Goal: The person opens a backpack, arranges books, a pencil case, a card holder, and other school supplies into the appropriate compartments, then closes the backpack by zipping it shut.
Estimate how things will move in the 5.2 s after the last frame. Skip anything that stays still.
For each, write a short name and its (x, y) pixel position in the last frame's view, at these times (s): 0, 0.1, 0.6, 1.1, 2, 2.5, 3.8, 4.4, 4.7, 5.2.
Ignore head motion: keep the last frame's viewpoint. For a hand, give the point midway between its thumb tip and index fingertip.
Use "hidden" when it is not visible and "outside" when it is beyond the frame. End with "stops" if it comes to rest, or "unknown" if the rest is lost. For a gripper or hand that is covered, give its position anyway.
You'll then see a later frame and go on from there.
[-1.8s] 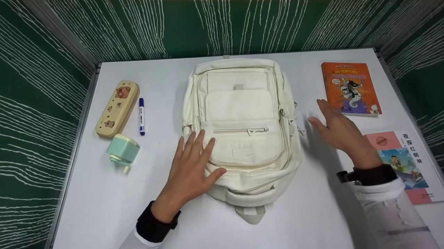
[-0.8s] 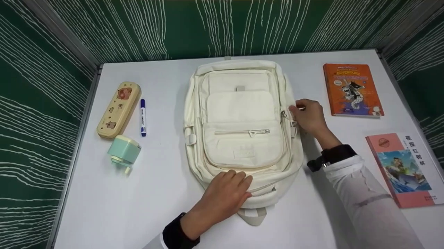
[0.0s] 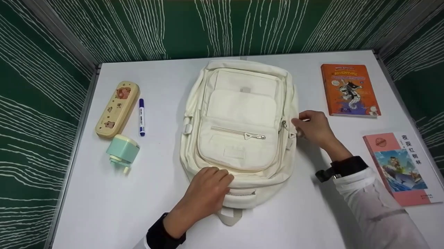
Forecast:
cream white backpack: (239, 133) (239, 133) (240, 130) (241, 127) (242, 123) (245, 121) (249, 118) stops
left hand: (238, 182) (234, 181) (217, 172) (209, 163) (202, 154) (198, 144) (202, 115) (221, 131) (234, 174) (236, 181)
right hand: (302, 119) (302, 121) (304, 131) (303, 142) (304, 141) (299, 151) (282, 163) stops

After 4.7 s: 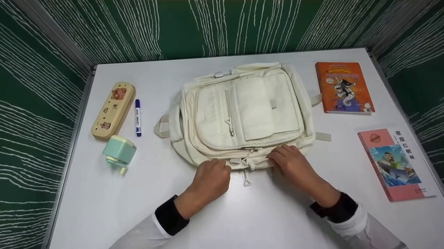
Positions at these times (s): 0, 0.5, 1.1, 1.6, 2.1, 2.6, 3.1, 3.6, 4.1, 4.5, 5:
left hand: (231, 172) (233, 179) (238, 177) (233, 180) (209, 179) (185, 161) (182, 146) (190, 169) (213, 186) (233, 193) (252, 195)
right hand: (278, 158) (278, 158) (277, 158) (280, 160) (281, 160) (284, 160) (285, 159) (291, 151) (302, 138) (306, 129) (304, 122)

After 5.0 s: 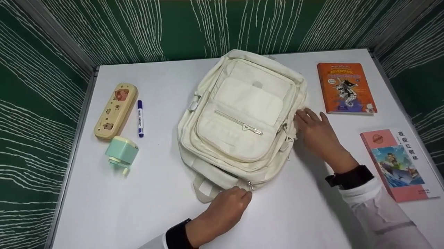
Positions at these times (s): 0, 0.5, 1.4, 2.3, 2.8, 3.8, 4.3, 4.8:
left hand: (255, 195) (248, 193) (207, 172) (184, 157) (192, 177) (212, 177) (195, 162) (190, 145)
right hand: (306, 123) (262, 175) (269, 174) (278, 176) (294, 166) (266, 169) stops

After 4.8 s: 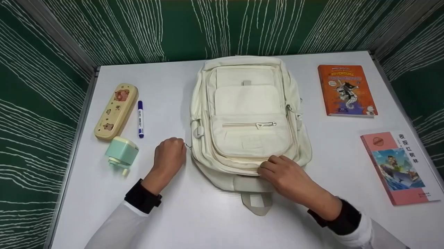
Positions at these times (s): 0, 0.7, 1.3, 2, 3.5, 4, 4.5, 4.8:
pink book with blue illustration: (400, 168) (400, 168) (400, 168) (400, 168) hidden hidden (388, 172) (352, 183)
left hand: (190, 146) (193, 123) (249, 159) (249, 155) (247, 131) (247, 126) stops
right hand: (269, 172) (271, 171) (270, 167) (307, 148) unknown

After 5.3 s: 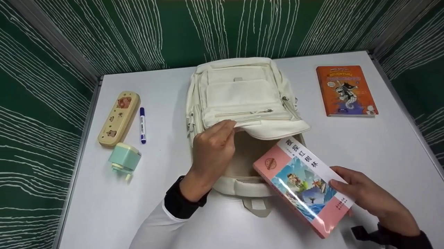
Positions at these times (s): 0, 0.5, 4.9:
pink book with blue illustration: (305, 185) (274, 168) hidden
left hand: (243, 125) (247, 128) (250, 157)
right hand: (332, 174) (304, 161) (369, 98)

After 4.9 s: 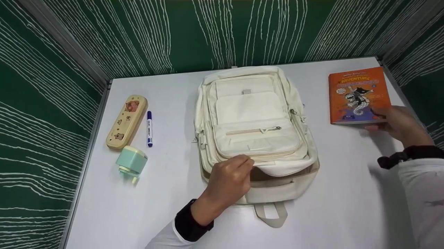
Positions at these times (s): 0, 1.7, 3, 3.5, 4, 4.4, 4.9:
orange adventure book: (360, 97) (329, 211) hidden hidden hidden hidden hidden
left hand: (256, 163) (260, 139) (257, 151) (256, 156) (256, 159) (257, 169) (256, 183)
right hand: (378, 105) (351, 190) unknown

